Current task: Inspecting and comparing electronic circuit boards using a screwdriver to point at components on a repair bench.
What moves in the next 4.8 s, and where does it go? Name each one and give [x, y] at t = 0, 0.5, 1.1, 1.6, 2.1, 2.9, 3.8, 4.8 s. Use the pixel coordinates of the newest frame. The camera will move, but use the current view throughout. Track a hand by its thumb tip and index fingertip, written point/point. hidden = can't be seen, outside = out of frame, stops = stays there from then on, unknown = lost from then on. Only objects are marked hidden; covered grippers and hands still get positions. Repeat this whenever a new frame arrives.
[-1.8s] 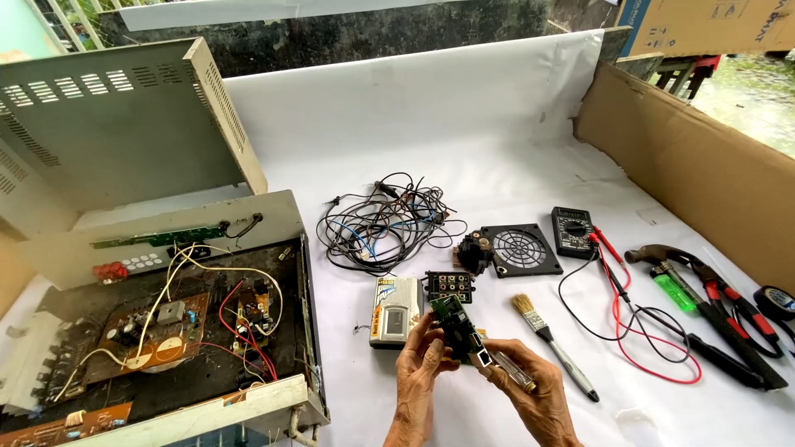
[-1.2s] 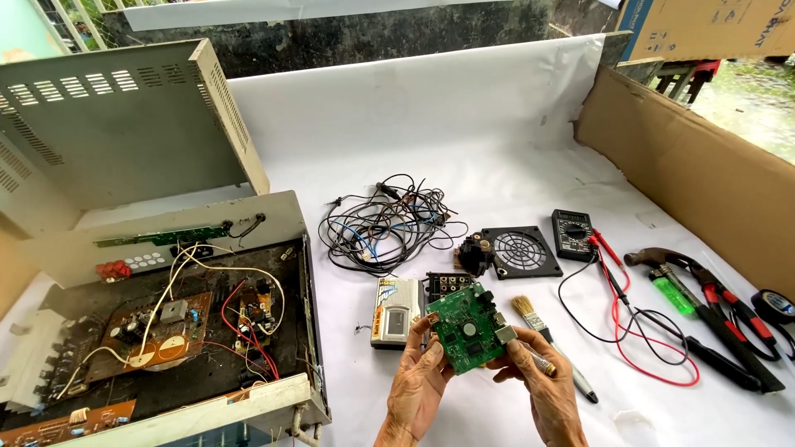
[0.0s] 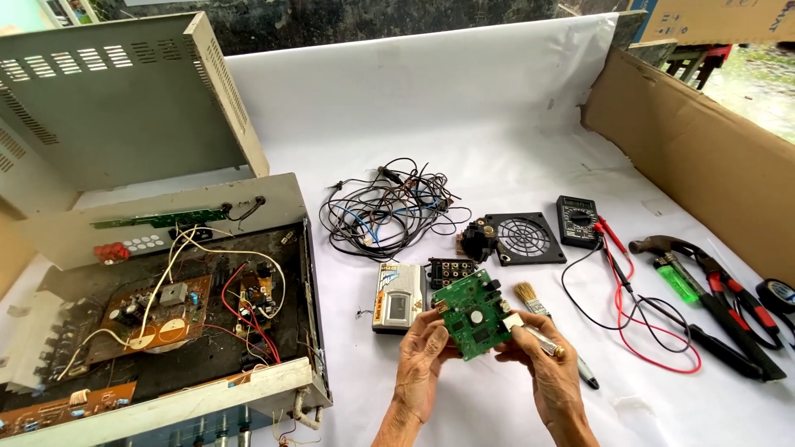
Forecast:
green circuit board: [475, 315] [516, 302] [508, 306] stops
clear-handled tester screwdriver: [538, 338] [565, 330] [550, 326] [561, 322] [516, 324] [481, 315] [494, 317] [504, 307]
left hand: [446, 328]/[446, 313] [420, 326]/[424, 313] [427, 328]/[431, 316] [423, 328]/[425, 314] [417, 326]/[421, 315] [416, 326]/[422, 316] [436, 323]/[457, 303] [425, 319]/[447, 305]
right hand: [514, 328]/[511, 319] [547, 318]/[550, 310] [530, 324]/[544, 307] [549, 332]/[554, 308] [500, 338]/[501, 315] [472, 343]/[469, 321] [488, 347]/[480, 326] [510, 332]/[497, 321]

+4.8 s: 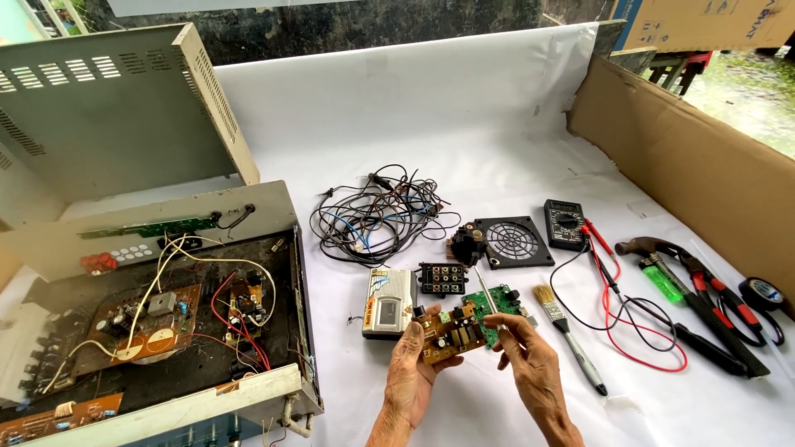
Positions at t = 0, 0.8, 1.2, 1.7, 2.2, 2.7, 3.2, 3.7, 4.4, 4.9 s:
clear-handled tester screwdriver: [494, 309] [547, 318] [535, 325] [531, 327] [524, 331] [525, 333] [522, 336] [520, 334] [532, 332] [530, 332]
left hand: [417, 323]/[438, 308] [420, 324]/[440, 311] [435, 327]/[442, 311] [442, 335]/[443, 313] [442, 333]/[442, 314] [443, 333]/[443, 313] [445, 332]/[445, 311] [442, 332]/[443, 311] [456, 345]/[443, 313] [457, 344]/[443, 315]
right hand: [501, 334]/[488, 323] [554, 323]/[537, 307] [543, 322]/[529, 322] [531, 327]/[520, 325] [524, 331]/[514, 329] [520, 332]/[511, 331] [513, 332]/[503, 328] [513, 334]/[513, 326] [530, 329]/[522, 329] [526, 329]/[522, 325]

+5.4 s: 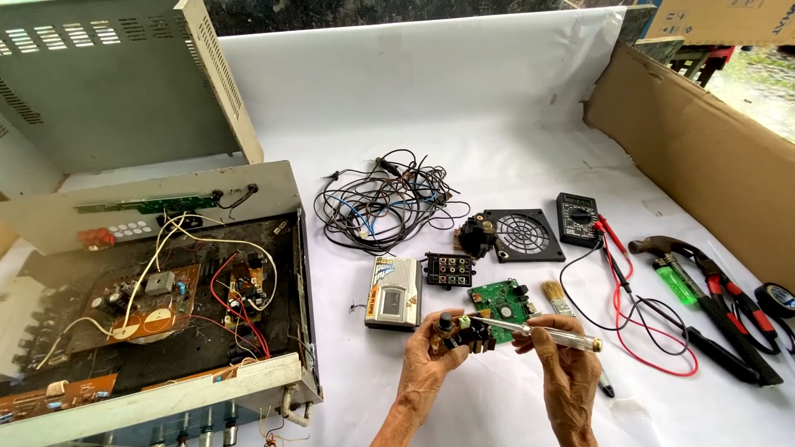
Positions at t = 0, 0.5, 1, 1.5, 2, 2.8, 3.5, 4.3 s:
brown circuit board with knob and jacks: [462, 334] [468, 338] [479, 350] [496, 367] [488, 357] [489, 351] [486, 348] [481, 347]
clear-handled tester screwdriver: [537, 332] [540, 334] [555, 329] [577, 328] [546, 336] [542, 341] [539, 342] [535, 342]
left hand: [467, 350]/[463, 316] [470, 355]/[471, 324] [486, 367]/[485, 334] [491, 382]/[501, 347] [487, 378]/[493, 336] [485, 374]/[490, 329] [487, 365]/[485, 326] [486, 362]/[479, 329]
right hand: [538, 330]/[531, 323] [541, 330]/[534, 329] [550, 327]/[545, 324] [583, 319]/[573, 315] [543, 331]/[540, 321] [535, 337]/[535, 328] [530, 338]/[534, 335] [521, 340]/[530, 334]

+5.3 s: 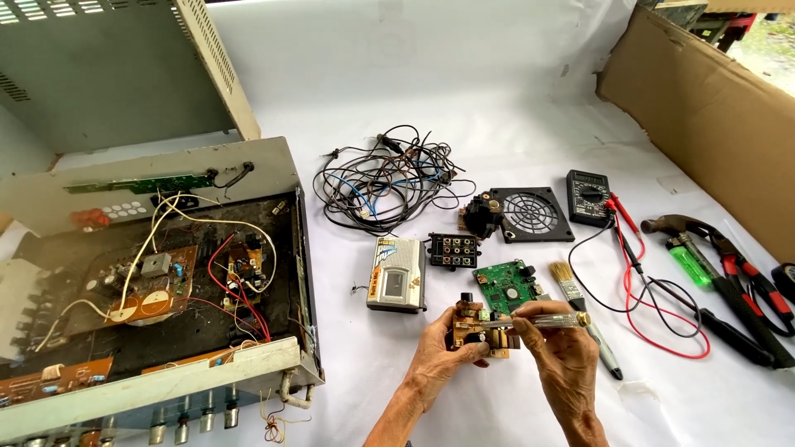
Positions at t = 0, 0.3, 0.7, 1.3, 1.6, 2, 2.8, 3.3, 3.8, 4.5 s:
right hand: [517, 322]/[519, 316] [509, 327]/[514, 318] [515, 322]/[519, 322] [520, 322]/[522, 322] [520, 319]/[520, 322] [530, 315]/[531, 317] [513, 325]/[517, 323] [528, 309]/[530, 312] [529, 314]/[534, 317] [523, 317]/[523, 325]

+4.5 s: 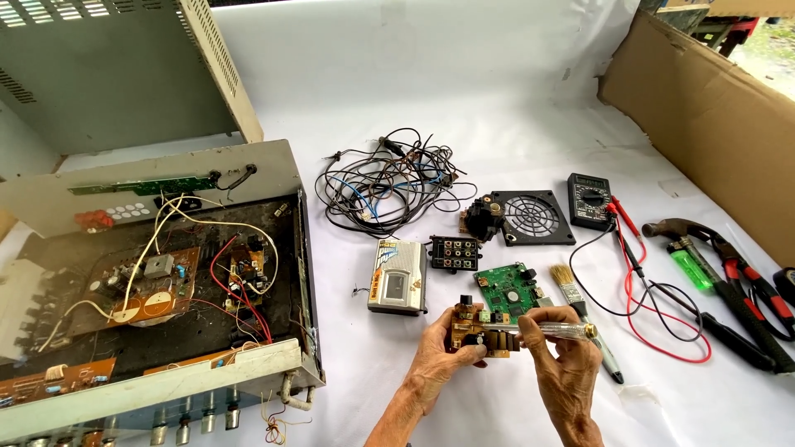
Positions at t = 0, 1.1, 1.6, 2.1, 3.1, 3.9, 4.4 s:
right hand: [523, 320]/[524, 328] [521, 322]/[521, 326] [519, 322]/[520, 325] [536, 315]/[537, 319] [525, 317]/[525, 321] [519, 324]/[521, 322] [543, 308]/[545, 312]

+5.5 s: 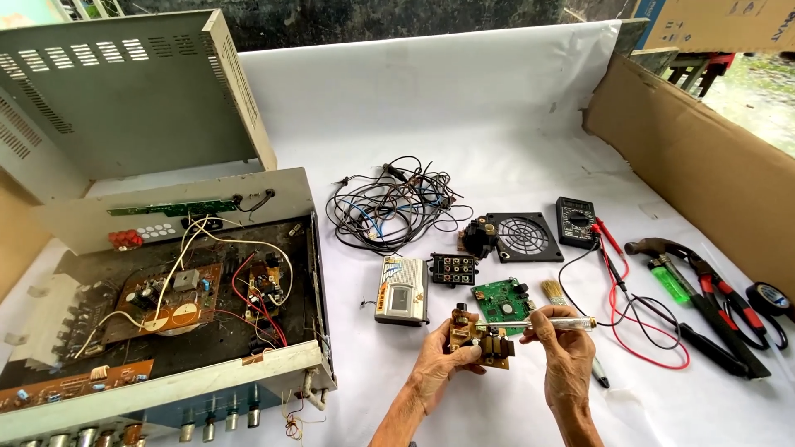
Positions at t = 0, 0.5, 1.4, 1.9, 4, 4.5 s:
brown circuit board with knob and jacks: [479, 340] [480, 337] [479, 333] [480, 332] hidden [461, 329]
clear-handled tester screwdriver: [538, 323] [528, 327] [544, 331] [544, 332] [535, 303] [536, 312]
right hand: [536, 315]/[535, 318] [519, 325]/[520, 319] [541, 320]/[540, 327] [542, 322]/[541, 328] [526, 300]/[530, 294] [535, 307]/[533, 303]

